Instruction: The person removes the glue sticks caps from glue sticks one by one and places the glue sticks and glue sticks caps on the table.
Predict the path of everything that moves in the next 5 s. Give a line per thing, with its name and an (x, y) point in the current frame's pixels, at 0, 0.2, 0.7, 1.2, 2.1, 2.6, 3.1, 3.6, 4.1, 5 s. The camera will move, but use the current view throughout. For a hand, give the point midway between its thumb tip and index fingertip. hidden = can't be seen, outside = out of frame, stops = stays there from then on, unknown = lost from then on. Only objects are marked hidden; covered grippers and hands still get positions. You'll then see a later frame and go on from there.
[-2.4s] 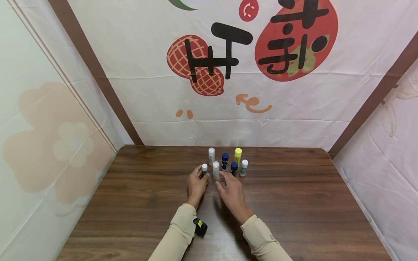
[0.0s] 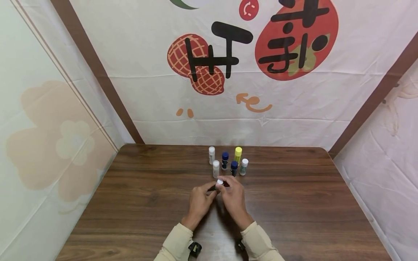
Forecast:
small white cap: (219, 183) (221, 183) (227, 179) (232, 185) (234, 188) stops
left hand: (210, 186) (211, 186) (210, 185) (211, 186) (214, 187) (214, 186) (212, 185) (205, 179) (205, 172) (208, 168)
right hand: (208, 181) (210, 181) (216, 177) (222, 183) (224, 187) (224, 189) (224, 190) (223, 181) (219, 174) (218, 174)

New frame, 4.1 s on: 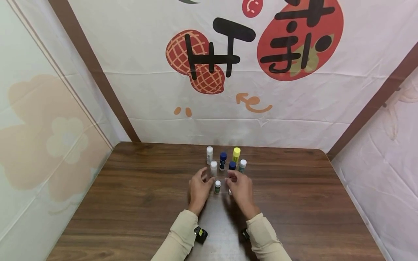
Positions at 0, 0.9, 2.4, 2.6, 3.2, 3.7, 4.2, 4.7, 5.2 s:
white glue stick: (214, 172) (214, 172) (212, 177) (213, 177) (212, 176) (206, 178) (203, 186) (207, 192) (209, 193)
translucent cap: (214, 164) (214, 165) (219, 173) (220, 173) (223, 172) (232, 177) (238, 189) (236, 198) (233, 200)
left hand: (202, 172) (206, 169) (206, 175) (207, 175) (204, 175) (200, 178) (198, 186) (201, 192) (202, 194)
right hand: (217, 175) (216, 175) (211, 171) (211, 171) (213, 171) (224, 174) (229, 187) (226, 197) (226, 201)

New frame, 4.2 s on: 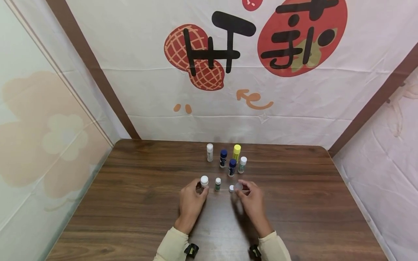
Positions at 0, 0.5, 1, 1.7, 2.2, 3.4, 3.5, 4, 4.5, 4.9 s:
translucent cap: (238, 187) (236, 196) (233, 198) stops
left hand: (198, 184) (201, 190) (202, 191) (202, 193) (201, 192) (199, 194) stops
right hand: (229, 185) (226, 194) (226, 199) (226, 200) (229, 186) (222, 170) (222, 169) (220, 169) (222, 171) (225, 174)

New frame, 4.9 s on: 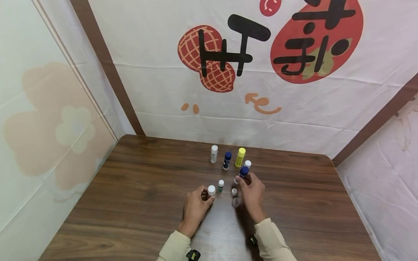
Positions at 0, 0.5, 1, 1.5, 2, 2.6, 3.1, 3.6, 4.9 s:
dark blue glue stick: (240, 178) (240, 185) (235, 196) (230, 209) (223, 223) (223, 231) (224, 229) (235, 221) (247, 197)
dark blue cap: (244, 171) (245, 179) (240, 190) (234, 202) (225, 213) (225, 218) (225, 217) (208, 204) (198, 195)
left hand: (204, 195) (204, 195) (202, 191) (206, 206) (214, 211) (220, 217) (219, 216) (202, 205) (191, 195)
right hand: (230, 175) (229, 184) (225, 194) (219, 208) (211, 221) (213, 230) (213, 229) (224, 219) (238, 196)

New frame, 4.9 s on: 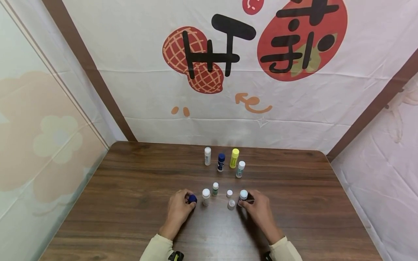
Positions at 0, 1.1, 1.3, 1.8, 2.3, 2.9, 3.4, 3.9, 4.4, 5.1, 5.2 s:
teal and white glue stick: (240, 172) (240, 172) (240, 172) (240, 172) (237, 172) (237, 172) (244, 170) (249, 165) (247, 168) (239, 175) (238, 176)
large white cap: (242, 165) (242, 165) (242, 165) (242, 165) (240, 166) (240, 164) (248, 162) (254, 158) (254, 160) (245, 167) (244, 167)
right hand: (233, 198) (241, 195) (244, 188) (240, 172) (232, 170) (231, 170) (238, 168) (242, 164) (241, 166) (233, 173) (231, 174)

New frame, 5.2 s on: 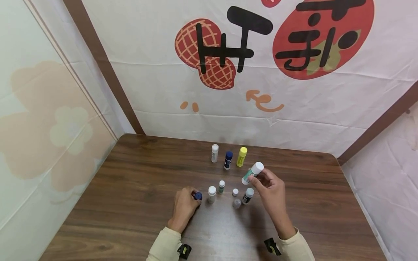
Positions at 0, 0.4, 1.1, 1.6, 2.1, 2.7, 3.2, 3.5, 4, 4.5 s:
teal and white glue stick: (250, 176) (247, 180) (232, 189) (221, 202) (216, 212) (215, 218) (213, 221) (212, 222) (216, 216) (219, 210)
large white cap: (257, 168) (253, 170) (236, 177) (222, 188) (215, 196) (213, 203) (215, 205) (215, 206) (216, 202) (218, 197)
left hand: (191, 198) (189, 192) (203, 184) (209, 188) (211, 194) (207, 199) (208, 202) (208, 203) (210, 199) (211, 195)
right hand: (241, 173) (238, 175) (223, 183) (210, 194) (203, 206) (203, 211) (203, 214) (203, 216) (204, 210) (206, 207)

